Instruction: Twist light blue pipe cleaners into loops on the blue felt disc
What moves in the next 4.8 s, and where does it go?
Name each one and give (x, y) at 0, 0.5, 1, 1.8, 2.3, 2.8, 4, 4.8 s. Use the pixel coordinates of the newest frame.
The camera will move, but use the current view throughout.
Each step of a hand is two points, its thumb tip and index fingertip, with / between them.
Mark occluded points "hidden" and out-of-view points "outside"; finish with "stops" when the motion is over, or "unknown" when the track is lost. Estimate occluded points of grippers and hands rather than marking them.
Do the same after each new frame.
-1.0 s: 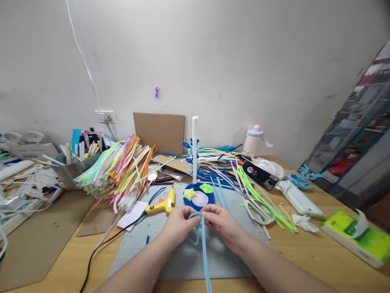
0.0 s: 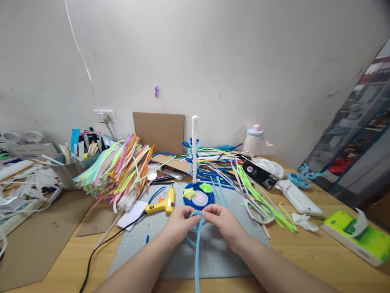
light blue looped pipe cleaners: (198, 223) (198, 224) (199, 221) (200, 218) (201, 220) (202, 221) (193, 211) (183, 201)
left hand: (204, 216)/(201, 220) (204, 217)/(200, 221) (201, 212)/(198, 212) (199, 209)/(195, 210) (201, 212)/(199, 209) (202, 214)/(201, 208) (185, 197)/(181, 200) (176, 192)/(172, 195)
right hand: (202, 212)/(202, 215) (201, 215)/(202, 217) (202, 212)/(204, 215) (203, 209)/(201, 215) (202, 210)/(202, 216) (203, 209)/(203, 217) (208, 213)/(206, 213) (213, 207)/(217, 223)

